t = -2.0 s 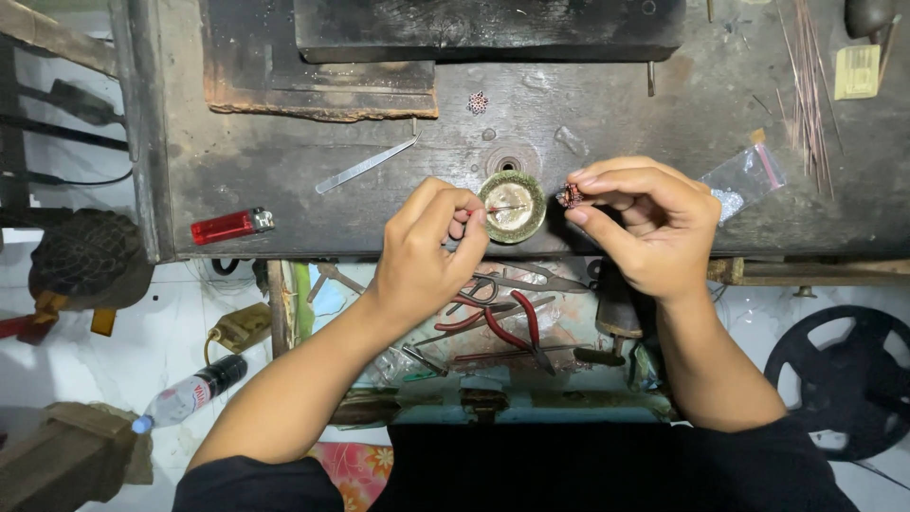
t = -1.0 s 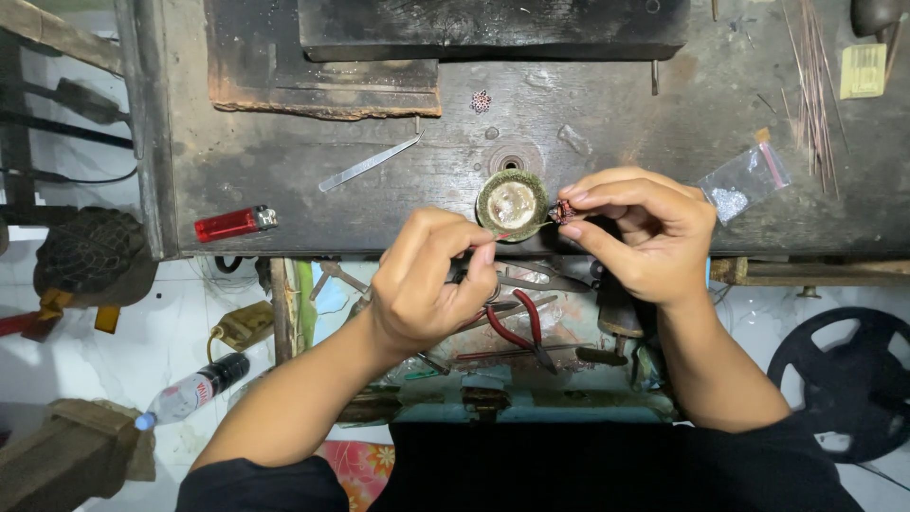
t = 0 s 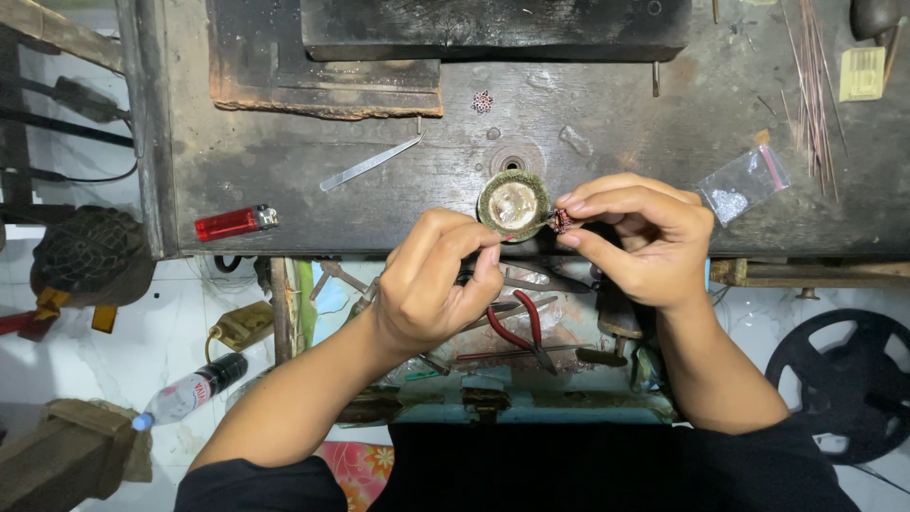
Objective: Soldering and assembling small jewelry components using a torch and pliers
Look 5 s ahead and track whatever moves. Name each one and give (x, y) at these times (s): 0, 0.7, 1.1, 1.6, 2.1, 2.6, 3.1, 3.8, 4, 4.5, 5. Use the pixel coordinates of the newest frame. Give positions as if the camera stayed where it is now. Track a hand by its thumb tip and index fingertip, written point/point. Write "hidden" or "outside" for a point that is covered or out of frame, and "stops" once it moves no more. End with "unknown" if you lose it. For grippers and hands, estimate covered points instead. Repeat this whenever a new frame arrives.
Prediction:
small copper jewelry piece: (560, 219) (561, 221) (560, 223) (560, 223) (570, 212) (600, 238) (613, 249) (610, 233) (602, 210) (588, 206) (585, 215)
thin red-handled applicator: (518, 232) (518, 234) (518, 236) (517, 236) (497, 214) (502, 213) (501, 214) (500, 217) stops
slim metal needle file: (512, 351) (512, 351) (512, 351) (512, 351) (512, 351) (512, 351) (512, 351) (512, 351) (512, 351) (512, 351) (549, 351)
red-handled pliers: (525, 334) (525, 334) (525, 334) (525, 334) (525, 334) (525, 334) (525, 334) (525, 334) (525, 334) (534, 328) (514, 300)
left hand: (491, 241)/(494, 239) (491, 243)/(494, 240) (489, 244)/(492, 241) (488, 243)/(494, 242) (481, 219)/(484, 217) (485, 210)/(480, 201) (482, 211)/(478, 199) (477, 204)/(470, 189) (465, 213)/(455, 198) (526, 351)/(521, 350) (541, 339)/(530, 340)
right hand: (559, 230)/(574, 215) (558, 233)/(575, 218) (557, 233)/(574, 219) (556, 232)/(573, 217) (572, 228)/(589, 209) (594, 244)/(637, 232) (608, 251)/(664, 243) (601, 236)/(658, 223) (594, 211)/(644, 200) (584, 202)/(596, 193) (583, 209)/(594, 200)

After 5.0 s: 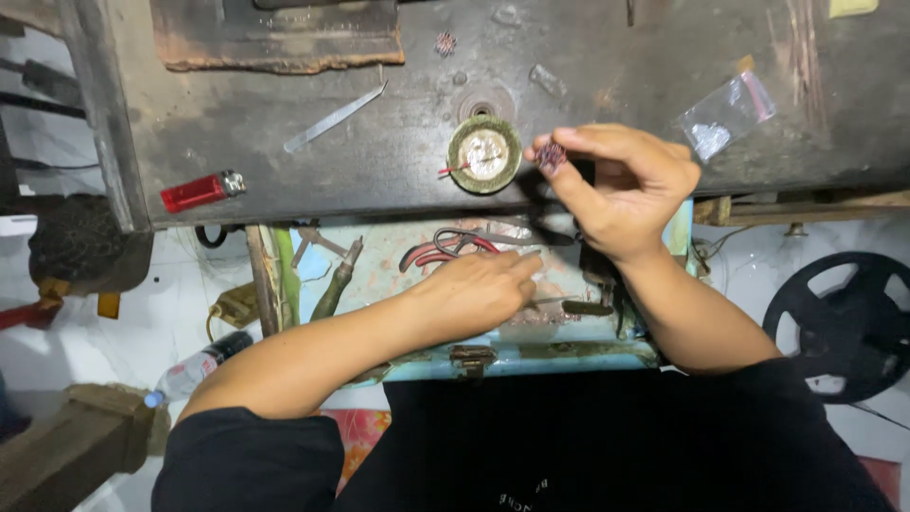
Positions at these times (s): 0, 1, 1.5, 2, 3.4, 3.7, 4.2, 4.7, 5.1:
small copper jewelry piece: (550, 154) (564, 174) (546, 195) (538, 200) (539, 219) (541, 221) (540, 219) (531, 212) (562, 178)
slim metal needle file: (529, 302) (566, 294) (525, 273) (507, 283) (530, 305) (532, 305) (530, 304) (524, 297) (541, 307)
red-handled pliers: (491, 252) (488, 275) stops
left hand: (524, 291)/(514, 294) (541, 301)/(568, 288) (523, 261)/(533, 247) (522, 257)/(536, 253) (534, 283)/(546, 287) (538, 285)/(549, 289) (536, 280)/(548, 287) (527, 273)/(546, 277) (523, 315)/(519, 307)
right hand: (548, 148)/(559, 137) (546, 168)/(568, 160) (535, 187)/(554, 182) (525, 192)/(542, 189) (521, 222)/(547, 210) (523, 221)/(549, 212) (522, 220)/(548, 210) (513, 210)/(532, 202) (547, 174)/(603, 142)

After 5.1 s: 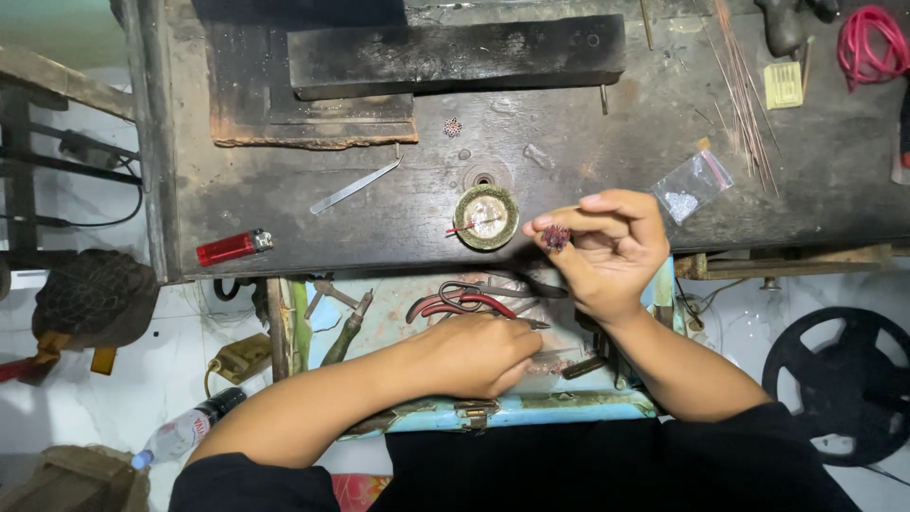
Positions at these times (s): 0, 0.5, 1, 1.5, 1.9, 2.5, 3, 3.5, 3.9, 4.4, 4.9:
small copper jewelry piece: (555, 238) (554, 212) (511, 240) (445, 129) (394, 44) stops
slim metal needle file: (540, 353) (485, 376) (485, 376) (485, 376) (485, 376) (485, 376) (485, 376) (485, 376) hidden hidden hidden
light blue tool drawer: (472, 354) (472, 354) (472, 354) (472, 354) (472, 354) (472, 354) (471, 357) (464, 330) (455, 291) (457, 297) (474, 326)
left hand: (524, 363)/(520, 356) (522, 309)/(528, 303) (490, 272)/(504, 259) (404, 134)/(425, 122) (375, 64)/(387, 53) (379, 60)/(381, 47) (327, 218)/(326, 213) (109, 211)/(111, 204) (73, 217)/(98, 188) (125, 170)/(132, 171) (27, 326)/(46, 304)
right hand: (541, 234)/(588, 208) (535, 226)/(560, 195) (505, 257)/(518, 228) (519, 226)/(516, 205) (526, 218)/(518, 213) (525, 219)/(517, 217) (435, 448)/(445, 394) (458, 395)/(439, 363) (429, 312)/(461, 302) (429, 310)/(460, 303) (430, 343)/(459, 325)

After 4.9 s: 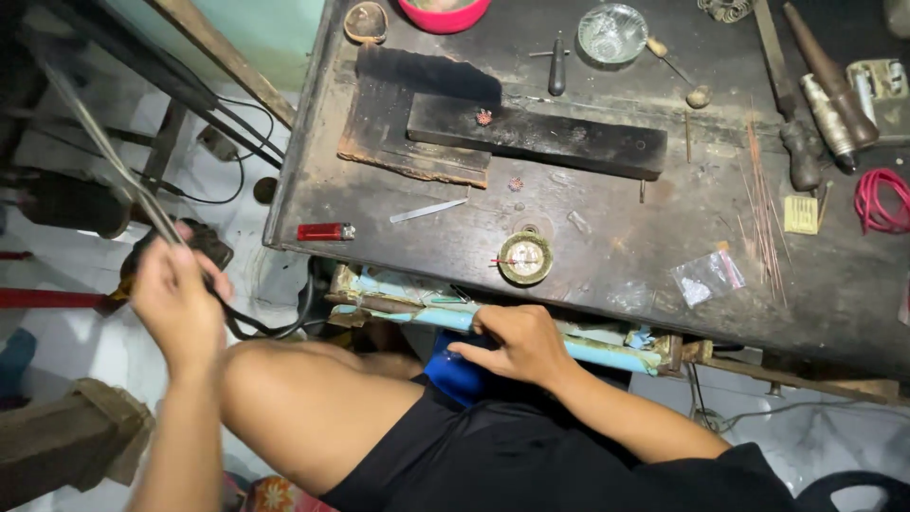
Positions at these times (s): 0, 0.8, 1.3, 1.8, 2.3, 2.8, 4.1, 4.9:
metal soldering torch: (149, 206) (386, 265) (514, 261) (500, 256) (494, 260) (482, 261) (408, 223) (438, 224)
red lighter: (326, 232) (326, 232) (333, 224) (451, 194) (485, 194) (476, 187) (351, 215) (351, 215)
left hand: (174, 243)/(189, 233) (373, 286)/(393, 272) (345, 234)/(335, 217) (429, 174)/(461, 174) (476, 150)/(493, 203) (468, 149)/(485, 196) (400, 264)/(400, 223) (427, 260)/(431, 223)
right hand: (453, 345)/(481, 336) (405, 320)/(398, 284) (498, 321)/(484, 297) (478, 334)/(514, 275) (467, 333)/(509, 270) (452, 335)/(498, 268) (406, 359)/(400, 305) (426, 361)/(426, 269)

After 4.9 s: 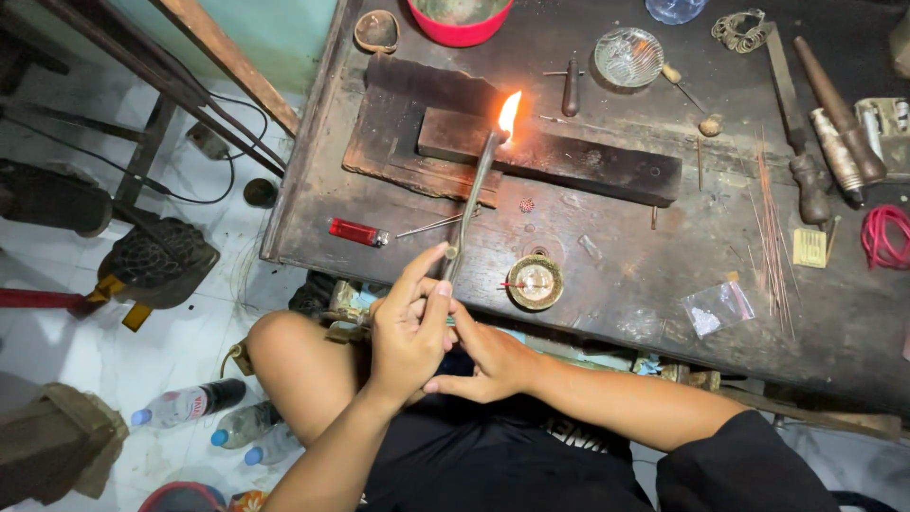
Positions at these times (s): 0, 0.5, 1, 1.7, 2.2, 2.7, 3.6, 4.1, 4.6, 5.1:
metal soldering torch: (454, 249) (433, 248) (444, 251) (442, 248) (442, 246) (442, 247) (445, 250) (446, 252) (449, 245) (451, 243)
left hand: (440, 286)/(446, 247) (425, 285)/(425, 249) (435, 288)/(436, 250) (432, 285)/(435, 247) (433, 281)/(433, 243) (432, 283)/(435, 245) (434, 286)/(437, 248) (435, 289)/(437, 250) (439, 287)/(435, 245) (444, 285)/(440, 243)
right hand: (432, 388)/(434, 291) (433, 380)/(430, 294) (437, 366)/(425, 303) (433, 367)/(425, 293) (432, 367)/(422, 295) (434, 370)/(426, 291) (437, 378)/(427, 294) (437, 380)/(420, 307) (440, 397)/(429, 303) (436, 396)/(429, 341)

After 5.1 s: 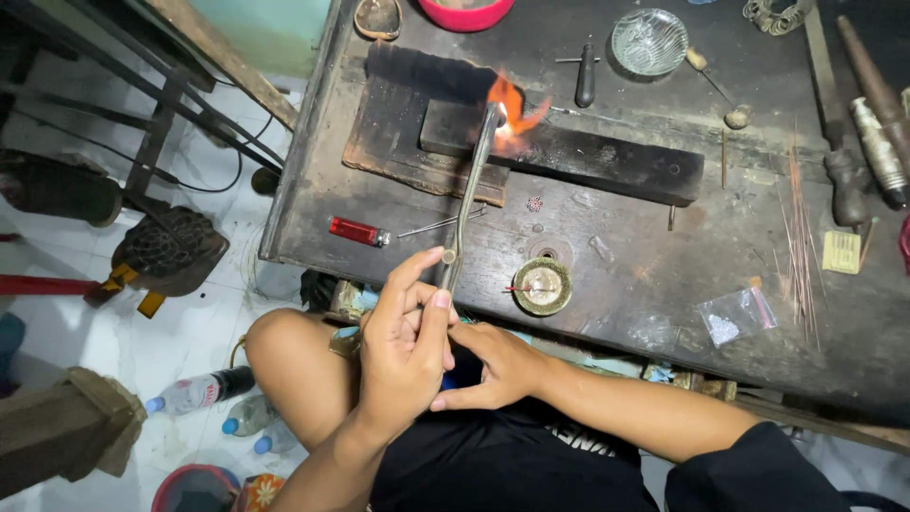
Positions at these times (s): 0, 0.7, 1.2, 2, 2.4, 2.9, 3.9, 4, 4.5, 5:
right hand: (436, 407)/(429, 350) (437, 406)/(422, 339) (438, 407)/(436, 317) (440, 413)/(438, 318) (441, 414)/(438, 317) (441, 413)/(440, 316) (441, 410)/(428, 308) (440, 411)/(426, 310) (441, 409)/(429, 305) (438, 408)/(423, 310)

